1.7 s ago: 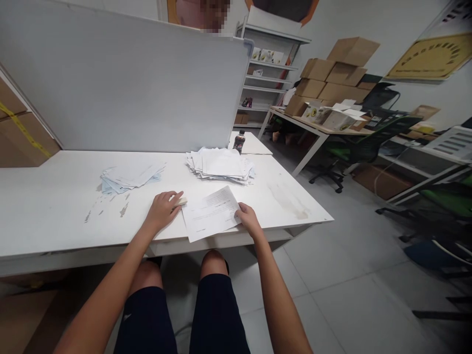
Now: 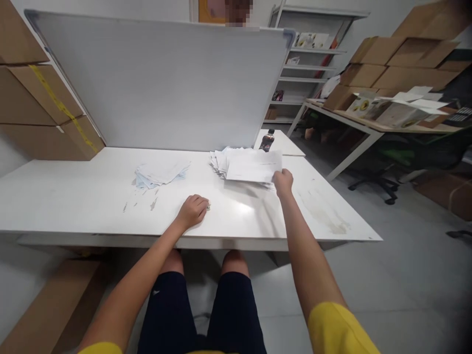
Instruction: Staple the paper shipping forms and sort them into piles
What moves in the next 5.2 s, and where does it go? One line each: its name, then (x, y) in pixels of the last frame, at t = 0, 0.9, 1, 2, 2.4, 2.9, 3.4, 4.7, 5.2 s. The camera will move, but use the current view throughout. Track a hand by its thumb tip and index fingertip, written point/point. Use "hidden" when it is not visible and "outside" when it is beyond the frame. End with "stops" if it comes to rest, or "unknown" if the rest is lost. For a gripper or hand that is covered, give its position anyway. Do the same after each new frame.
cream stapler: (205, 206) (195, 207) stops
white printed shipping forms: (164, 172) (170, 171) (172, 171) (175, 172) (178, 171) (178, 172) (178, 172) (190, 177) (191, 177)
left hand: (205, 208)/(209, 208) (166, 185)/(169, 184) (167, 185)/(169, 181) (169, 186)/(171, 186) stops
right hand: (277, 175)/(274, 173) (237, 205)/(243, 196) stops

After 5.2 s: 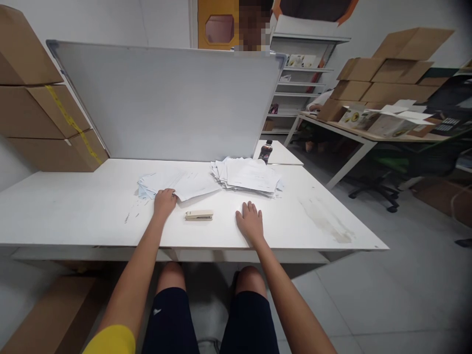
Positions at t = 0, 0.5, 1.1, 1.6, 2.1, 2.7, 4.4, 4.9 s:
white printed shipping forms: (194, 186) (192, 184) (188, 183) (170, 167) (181, 193) (183, 193) (190, 192) (204, 187)
left hand: (174, 196)/(176, 192) (171, 194)/(175, 193) (176, 191)/(175, 194) (159, 185)/(158, 190) (160, 184)/(162, 187) (170, 187)/(168, 185) (182, 190)/(179, 190) (185, 189)/(183, 191)
right hand: (239, 212)/(245, 204) (239, 211)/(245, 203) (239, 211)/(244, 203) (238, 211)/(244, 203) (239, 211)/(244, 203) (239, 211)/(244, 203) (239, 211)/(244, 203) (221, 182)/(218, 182)

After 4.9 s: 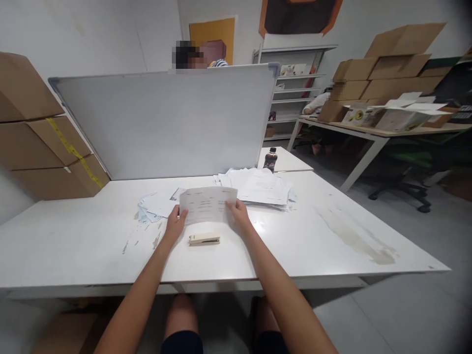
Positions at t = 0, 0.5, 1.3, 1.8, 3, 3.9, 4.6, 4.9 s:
white printed shipping forms: (208, 205) (208, 200) (208, 199) (208, 198) (206, 196) (247, 237) (243, 252) (243, 252)
left hand: (187, 209)/(185, 211) (189, 211)/(186, 209) (189, 211)/(188, 209) (189, 211)/(188, 209) (187, 210)/(187, 210) (207, 242)/(206, 232) (203, 236)/(200, 233) (202, 237)/(203, 227)
right hand: (226, 198)/(223, 197) (229, 203)/(226, 201) (230, 204)/(228, 201) (231, 205)/(229, 203) (231, 205)/(229, 206) (273, 250)/(272, 248) (277, 259)/(275, 257) (277, 259)/(275, 257)

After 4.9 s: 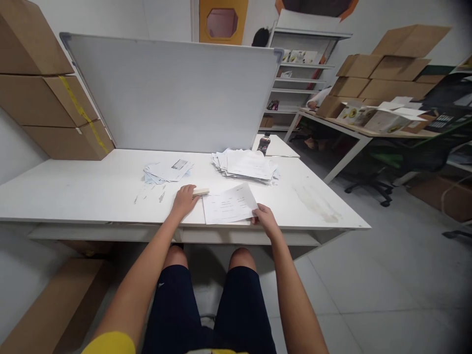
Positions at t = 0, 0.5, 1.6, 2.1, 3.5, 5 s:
cream stapler: (198, 192) (202, 194) (204, 199) (197, 198) stops
white printed shipping forms: (230, 205) (231, 204) hidden (250, 162) stops
white shipping forms with barcode: (170, 169) (170, 169) (170, 169) (170, 169) (201, 182) (228, 172)
left hand: (199, 197)/(200, 190) (200, 199)/(208, 193) (207, 200)/(207, 196) (188, 185)/(187, 178) (182, 186)/(184, 179) (193, 176)/(194, 168)

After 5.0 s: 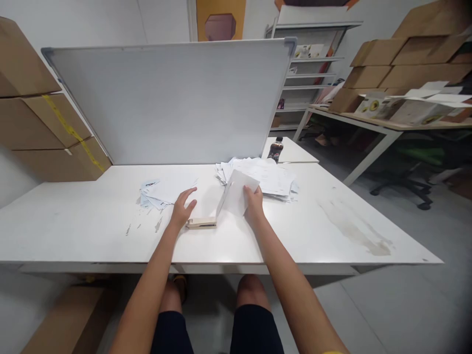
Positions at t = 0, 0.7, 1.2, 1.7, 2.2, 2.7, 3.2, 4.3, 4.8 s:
white shipping forms with barcode: (237, 194) (212, 188) (210, 185) (210, 193) (207, 192) (207, 191) (219, 188) (240, 234) (239, 234)
left hand: (194, 200)/(196, 188) (194, 199)/(194, 194) (193, 198)/(194, 194) (186, 193)/(186, 193) (177, 191)/(177, 191) (177, 192)/(179, 193) (187, 198)/(181, 188) (207, 218)/(206, 215) (207, 219)/(213, 212)
right hand: (246, 185)/(249, 181) (231, 194)/(231, 191) (233, 194)/(234, 191) (234, 197)/(230, 193) (235, 192)/(231, 191) (234, 193)/(231, 193) (245, 193)/(243, 194) (270, 235)/(265, 233) (270, 235)/(265, 231)

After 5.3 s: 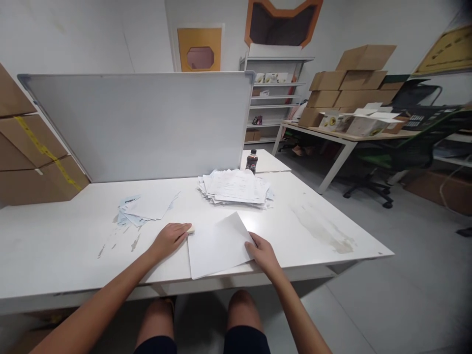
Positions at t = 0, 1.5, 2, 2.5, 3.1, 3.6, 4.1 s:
white shipping forms with barcode: (220, 246) (240, 191) stops
white paper shipping forms: (151, 205) (151, 205) (151, 205) (151, 205) (151, 212) (158, 211) (160, 210)
left hand: (187, 233)/(194, 226) (189, 235)/(190, 228) (187, 234)/(189, 228) (163, 225)/(160, 218) (163, 225)/(165, 218) (170, 223)/(157, 217) (175, 222)/(157, 216)

